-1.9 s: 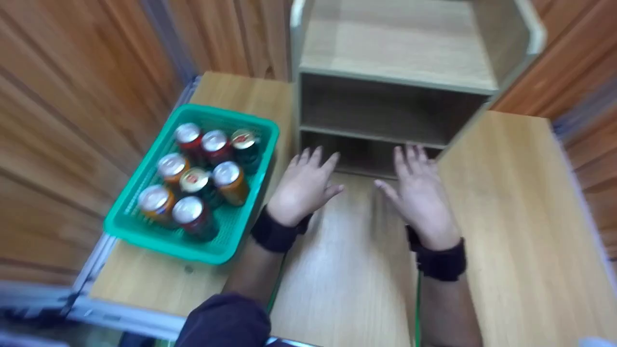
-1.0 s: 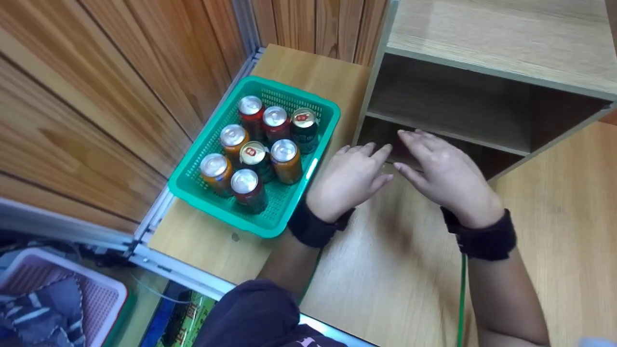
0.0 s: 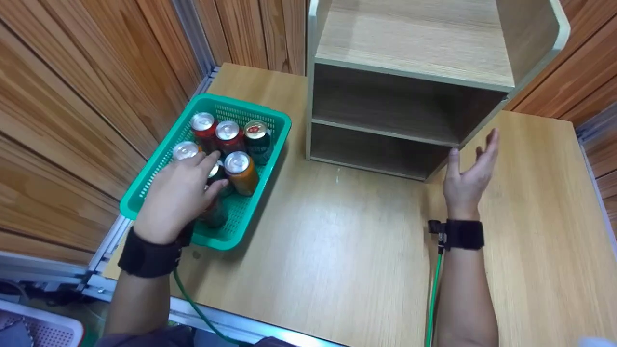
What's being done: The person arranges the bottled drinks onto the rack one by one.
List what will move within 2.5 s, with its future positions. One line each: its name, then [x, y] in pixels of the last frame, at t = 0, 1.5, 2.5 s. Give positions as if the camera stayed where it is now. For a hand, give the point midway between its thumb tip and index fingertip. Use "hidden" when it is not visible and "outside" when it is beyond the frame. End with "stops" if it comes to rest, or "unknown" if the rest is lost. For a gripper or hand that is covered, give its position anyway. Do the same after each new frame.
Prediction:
red drink can: [213, 211] [213, 208] [221, 178]
left hand: [231, 169] [222, 191] [233, 169]
right hand: [478, 141] [454, 144] [454, 143]

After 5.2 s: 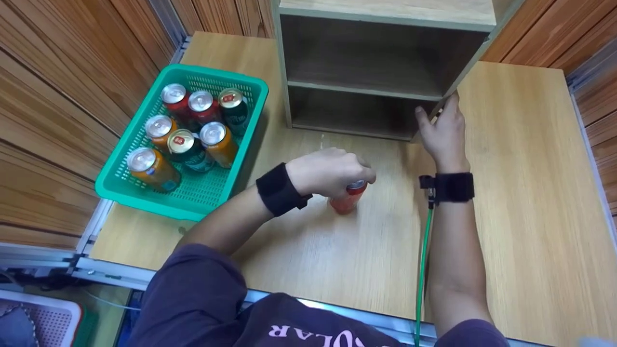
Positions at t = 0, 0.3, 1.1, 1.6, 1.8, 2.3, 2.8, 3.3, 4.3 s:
red drink can: [348, 196] [348, 193] [347, 183] [347, 183] [347, 183] [347, 183] [345, 182] [346, 180] [357, 160]
left hand: [363, 190] [362, 189] [356, 127] [350, 134] [331, 106] [294, 68] [294, 56] stops
right hand: [437, 96] [438, 96] [446, 101] [383, 138] [362, 151] [358, 163] [345, 176] [347, 182] [360, 157]

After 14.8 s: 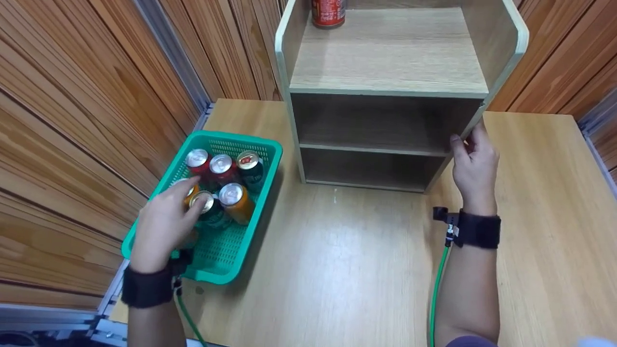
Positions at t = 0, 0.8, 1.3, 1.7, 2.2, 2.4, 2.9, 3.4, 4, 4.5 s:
orange drink can: [187, 236] [179, 229] [181, 229] [183, 229] [185, 227] [187, 227] [184, 219] [180, 220] [202, 218] hidden
left hand: [209, 186] [185, 216] [185, 216] [199, 217] [200, 219] [198, 219] [195, 215] [187, 215] [210, 213] unknown

